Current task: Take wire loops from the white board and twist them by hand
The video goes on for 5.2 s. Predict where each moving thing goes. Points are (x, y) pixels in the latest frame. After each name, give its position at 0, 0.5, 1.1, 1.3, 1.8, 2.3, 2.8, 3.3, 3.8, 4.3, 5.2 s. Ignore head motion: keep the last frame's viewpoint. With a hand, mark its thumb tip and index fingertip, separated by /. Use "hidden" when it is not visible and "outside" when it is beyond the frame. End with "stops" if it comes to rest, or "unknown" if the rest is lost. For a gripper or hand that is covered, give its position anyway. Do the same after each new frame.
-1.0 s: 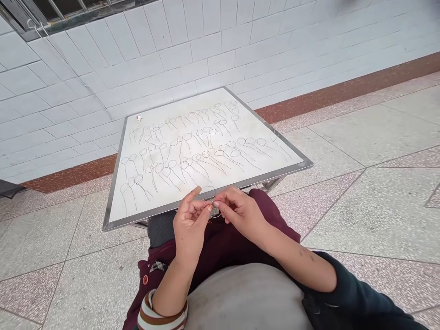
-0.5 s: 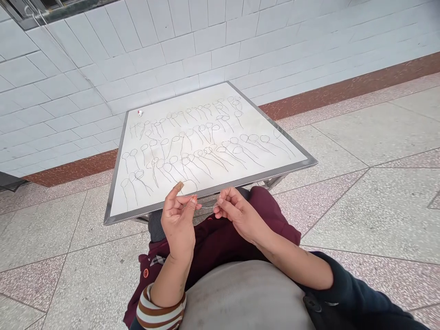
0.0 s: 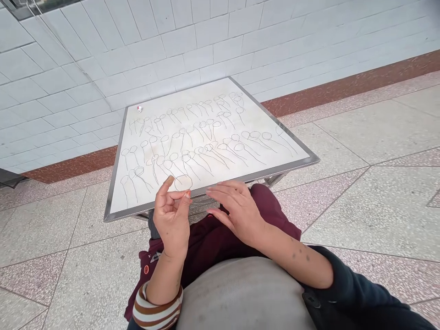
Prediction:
thin wire loop with two tails: (187, 191) (188, 191) (186, 191) (194, 193) (197, 194) (202, 193) (201, 195) (202, 196) (203, 195) (195, 195) (182, 195)
left hand: (188, 193)/(170, 177) (190, 191)/(174, 177) (189, 193)/(170, 179) (196, 194)/(179, 180) (199, 195)/(182, 182) (205, 196)/(187, 176) (204, 194)/(188, 178) (204, 196)/(189, 180) (205, 195)/(190, 179) (198, 195)/(180, 180) (186, 195)/(167, 181)
right hand: (212, 208)/(208, 197) (210, 211)/(202, 209) (207, 210)/(205, 213) (201, 207)/(200, 208) (203, 206)/(198, 210) (210, 203)/(205, 208) (207, 203)/(208, 209) (207, 203)/(212, 211) (207, 203)/(210, 212) (206, 208)/(196, 204) (208, 212)/(197, 209)

